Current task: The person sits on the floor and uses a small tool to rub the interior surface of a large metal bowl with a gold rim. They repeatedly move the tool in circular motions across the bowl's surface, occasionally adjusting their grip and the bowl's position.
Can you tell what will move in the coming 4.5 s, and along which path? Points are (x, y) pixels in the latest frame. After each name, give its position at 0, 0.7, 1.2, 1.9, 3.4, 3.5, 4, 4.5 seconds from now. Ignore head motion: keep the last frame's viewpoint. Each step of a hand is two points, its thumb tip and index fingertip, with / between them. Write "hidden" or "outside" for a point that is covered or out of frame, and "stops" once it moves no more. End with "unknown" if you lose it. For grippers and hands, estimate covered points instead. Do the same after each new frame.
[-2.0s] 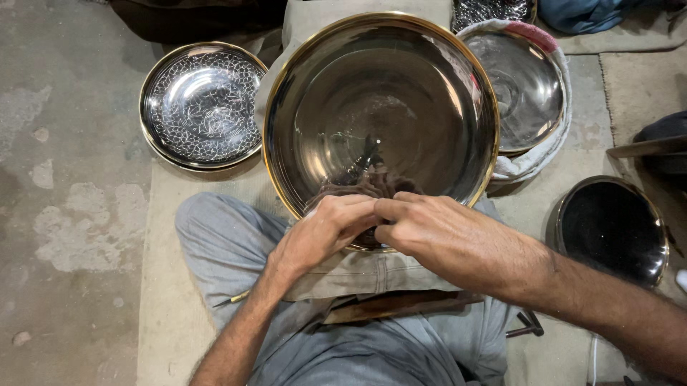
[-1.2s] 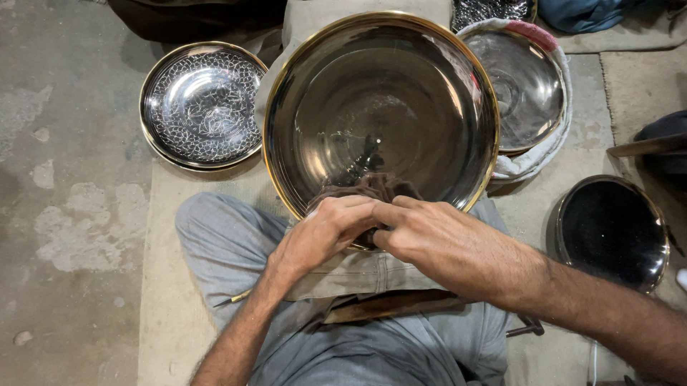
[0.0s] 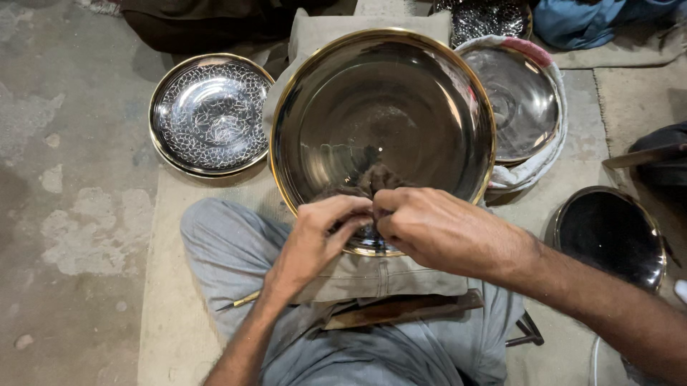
small black metal divider: (372, 216) (375, 216) (380, 216) (388, 217) hidden hidden (334, 195) (352, 210)
left hand: (365, 222)/(369, 201) (378, 224)/(381, 208) (366, 234)/(378, 218) (381, 231)/(389, 220) (331, 205)/(330, 188) (327, 205)/(325, 187) (338, 212)/(341, 196) (347, 225)/(362, 199)
right hand: (396, 238)/(403, 239) (397, 228)/(392, 219) (307, 236)/(292, 171) (407, 238)/(399, 223) (387, 268)/(398, 264) (376, 268)/(386, 270) (375, 214)/(377, 212) (397, 226)/(395, 218)

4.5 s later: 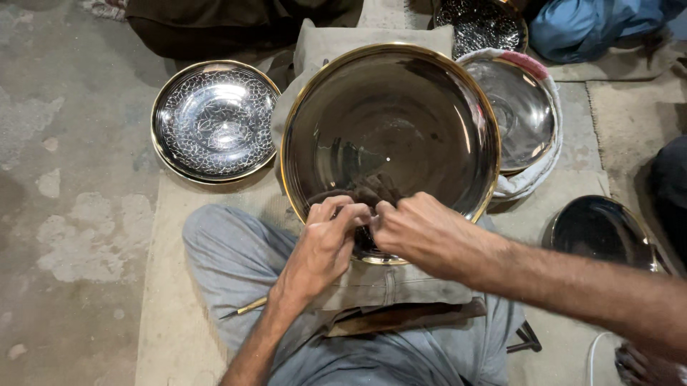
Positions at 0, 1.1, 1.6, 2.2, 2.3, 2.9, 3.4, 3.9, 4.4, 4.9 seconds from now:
small black metal divider: (370, 223) (585, 281) (536, 290) stops
large dark metal divider: (526, 340) (526, 340) (526, 340) (563, 325) (603, 294) (570, 242) (486, 183) (405, 155) (401, 154) (402, 150)
left hand: (350, 232)/(366, 207) (242, 223)/(231, 223) (251, 222)/(240, 219) (262, 207)/(249, 198) (265, 203)/(253, 194) (340, 198)/(339, 186) (372, 174)/(380, 152) (390, 166)/(393, 148) (390, 164)/(389, 147) (391, 161)/(388, 141)
right hand: (399, 234)/(398, 226) (555, 269)/(561, 254) (523, 297)/(528, 280) (549, 300)/(547, 285) (572, 282)/(561, 266) (507, 215)/(490, 189) (466, 186)/(448, 167) (417, 165)/(398, 151) (414, 165)/(397, 152) (418, 161)/(398, 147)

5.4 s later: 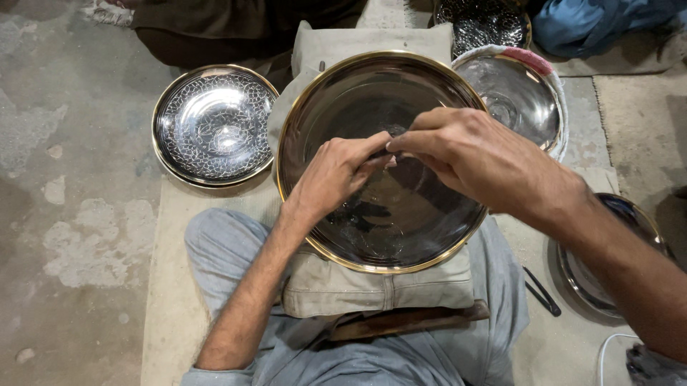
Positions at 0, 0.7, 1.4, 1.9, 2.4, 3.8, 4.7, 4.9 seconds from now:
large dark metal divider: (393, 153) (395, 155) (461, 148) (424, 157) (401, 150) stops
left hand: (393, 162)/(391, 141) (394, 164)/(393, 143) (376, 188)/(381, 167) (383, 173)/(392, 146) (390, 165)/(397, 137) stops
right hand: (419, 162)/(396, 146) (425, 166)/(402, 153) (489, 160)/(470, 139) (443, 172)/(427, 146) (416, 155)/(409, 139) stops

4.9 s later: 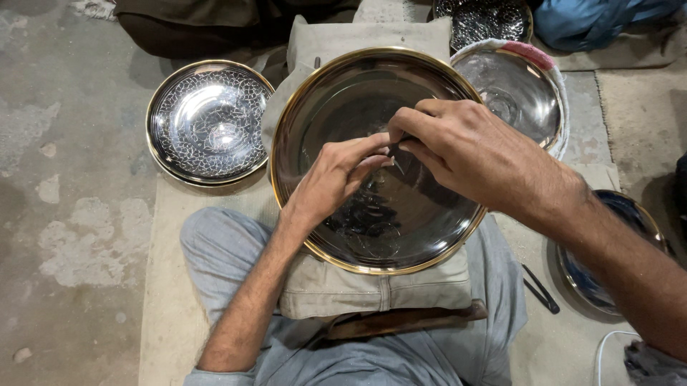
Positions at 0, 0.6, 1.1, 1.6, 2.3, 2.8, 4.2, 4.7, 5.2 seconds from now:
large dark metal divider: (396, 146) (394, 145) (393, 151) hidden hidden (397, 138) (399, 135) (396, 125) (400, 129)
left hand: (386, 164)/(392, 136) (385, 163)/(391, 137) (381, 169)/(387, 144) (363, 179)/(369, 153) (375, 163)/(381, 149) (391, 171)/(395, 135) (395, 165)/(390, 122) (399, 171)/(390, 130) (405, 167)/(398, 111)
right hand: (411, 154)/(402, 139) (408, 153)/(400, 140) (387, 138)/(391, 101) (324, 159)/(314, 83) (363, 143)/(370, 101) (400, 154)/(410, 105) (398, 150)/(410, 118) (390, 145)/(397, 112) (396, 147)/(405, 114)

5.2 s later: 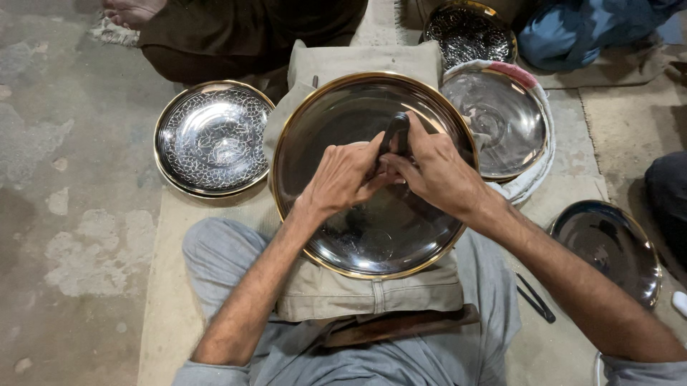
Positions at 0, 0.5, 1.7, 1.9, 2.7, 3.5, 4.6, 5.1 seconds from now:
large dark metal divider: (393, 142) (392, 144) (390, 272) (392, 266) (399, 238) (414, 151) (404, 158) (406, 194)
left hand: (399, 178)/(391, 125) (388, 180)/(388, 126) (406, 308)/(407, 286) (408, 303)/(411, 279) (390, 274)/(393, 257) (376, 171)/(385, 156) (374, 174)/(378, 157) (375, 180)/(380, 166)
right hand: (389, 158)/(397, 127) (387, 160)/(393, 133) (386, 294)/(374, 269) (386, 289)/(374, 263) (408, 249)/(412, 233) (391, 128)/(403, 160) (372, 149)/(383, 170) (381, 172)/(398, 196)

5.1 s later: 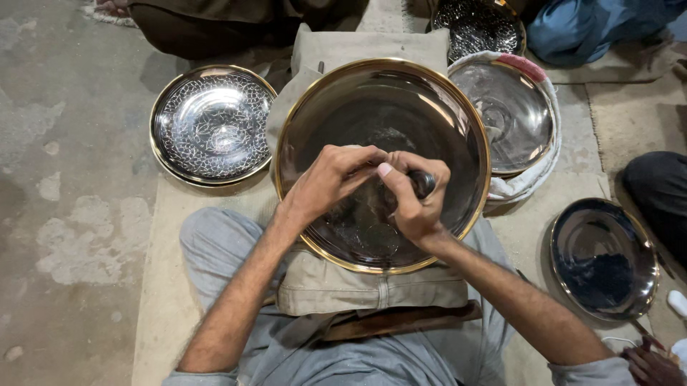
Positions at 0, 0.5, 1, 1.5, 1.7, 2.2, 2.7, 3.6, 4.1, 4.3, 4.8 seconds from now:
large dark metal divider: (410, 188) (412, 191) (382, 169) (376, 173) (376, 172) (376, 177) (374, 183) (386, 160) (385, 137) stops
left hand: (379, 173)/(384, 158) (381, 177)/(388, 156) (377, 178)/(391, 155) (371, 175)/(384, 154) (373, 176)/(384, 156) (371, 177)/(384, 157) (373, 178)/(383, 160) (377, 169)/(386, 150) (378, 158)/(379, 140) stops
right hand: (386, 165)/(403, 190) (385, 168)/(405, 193) (564, 158)/(575, 129) (479, 216)/(478, 193) (481, 208)/(480, 192) (496, 130)/(508, 81) (435, 131)/(435, 89) (429, 135)/(408, 83) (379, 130)/(385, 104) (387, 133)/(392, 101) (388, 126)/(390, 103)

